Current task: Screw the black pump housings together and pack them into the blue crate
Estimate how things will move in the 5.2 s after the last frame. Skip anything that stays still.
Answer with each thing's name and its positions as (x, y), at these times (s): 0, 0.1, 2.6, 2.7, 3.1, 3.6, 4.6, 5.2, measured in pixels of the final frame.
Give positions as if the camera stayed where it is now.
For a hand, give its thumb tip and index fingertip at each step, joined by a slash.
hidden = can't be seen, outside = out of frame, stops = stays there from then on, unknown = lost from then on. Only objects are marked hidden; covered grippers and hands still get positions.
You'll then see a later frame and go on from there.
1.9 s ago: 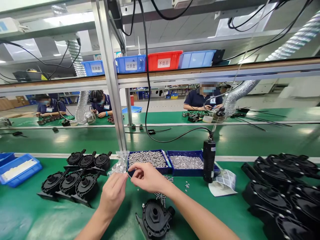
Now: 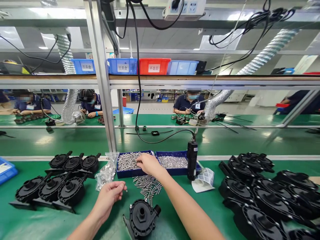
silver screw: hidden hidden hidden hidden hidden hidden (143, 194) (124, 178)

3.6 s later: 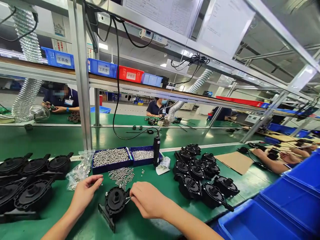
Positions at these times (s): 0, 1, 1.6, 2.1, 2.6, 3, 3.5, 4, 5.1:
black pump housing: (115, 202) (115, 202) (115, 202) (115, 202) (115, 202) (115, 202) (115, 202) (112, 214) (120, 196)
black pump housing: (34, 195) (34, 195) (34, 195) (34, 195) (34, 195) (42, 199) (77, 196) (90, 196) (99, 193)
silver screw: hidden (119, 180) (101, 172) (100, 172) (101, 173) (111, 179) hidden hidden hidden
left hand: (104, 178)/(103, 177) (106, 179)/(106, 176) (99, 171)/(97, 168) (99, 171)/(97, 169) (100, 173)/(98, 171) (56, 170)/(55, 170) (91, 183)/(88, 184) (102, 181)/(99, 182) unknown
right hand: (134, 200)/(133, 199) (122, 180)/(121, 182) (101, 168)/(102, 170) (101, 168)/(103, 171) (102, 170)/(103, 176) (110, 177)/(111, 180) (109, 208)/(113, 206) (110, 220)/(106, 218) (113, 154)/(111, 157)

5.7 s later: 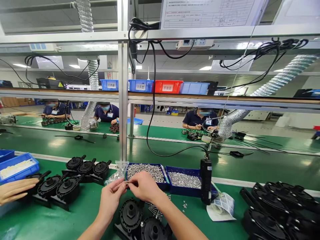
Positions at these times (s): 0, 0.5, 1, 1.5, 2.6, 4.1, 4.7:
silver screw: (126, 183) (127, 178) (129, 183) (132, 198) hidden hidden hidden
left hand: (126, 183)/(125, 178) (123, 183)/(125, 173) (115, 180)/(117, 180) (112, 190)/(113, 193) (120, 175)/(118, 183) (125, 180)/(123, 188) (129, 183)/(125, 192)
right hand: (131, 185)/(128, 190) (128, 181)/(128, 182) (134, 185)/(129, 187) (136, 196)/(132, 199) (145, 171)/(141, 172) (142, 195)/(135, 195) (146, 213)/(146, 213)

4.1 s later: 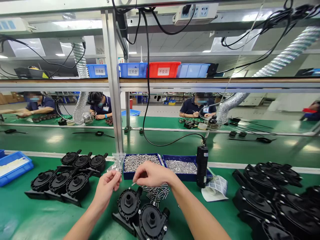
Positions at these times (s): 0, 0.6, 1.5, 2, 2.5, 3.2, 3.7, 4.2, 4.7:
left hand: (122, 172)/(120, 179) (125, 174)/(123, 182) (127, 176)/(125, 183) (127, 176)/(125, 183) (127, 177)/(123, 185) (119, 169)/(118, 176) (121, 171)/(121, 176) (125, 175)/(125, 178) (124, 174)/(125, 176)
right hand: (139, 185)/(133, 185) (144, 201)/(143, 201) (139, 161)/(139, 163) (129, 177)/(124, 176) (127, 182)/(126, 179) (121, 201)/(121, 201) (120, 195)/(121, 193) (153, 175)/(153, 172) (153, 173)/(151, 171)

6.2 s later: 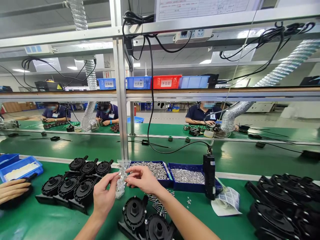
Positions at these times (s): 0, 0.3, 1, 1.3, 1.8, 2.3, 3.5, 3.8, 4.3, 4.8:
black pump housing: (85, 192) (85, 194) (113, 210) stops
left hand: (120, 178)/(120, 175) (96, 166)/(97, 165) (128, 187)/(123, 195) (126, 181)/(126, 186) (126, 179)/(126, 183) (126, 180)/(127, 185) (119, 174)/(119, 173) stops
right hand: (125, 181)/(124, 176) (138, 201)/(129, 205) (137, 229)/(135, 229) (162, 181)/(159, 178) (143, 172)/(140, 173) (128, 185)/(124, 175) (127, 203)/(127, 208) (125, 201)/(123, 206) (155, 172)/(151, 174) (159, 177)/(161, 176)

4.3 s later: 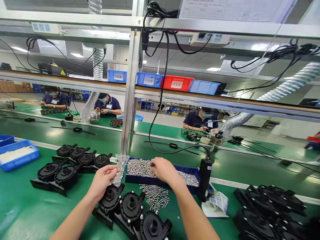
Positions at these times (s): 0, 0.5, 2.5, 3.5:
left hand: (120, 168)/(118, 168) (119, 169)/(119, 168) (113, 164)/(110, 161) (119, 168)/(114, 163)
right hand: (152, 169)/(149, 170) (155, 175)/(157, 174) (117, 176)/(118, 176) (148, 169)/(144, 169)

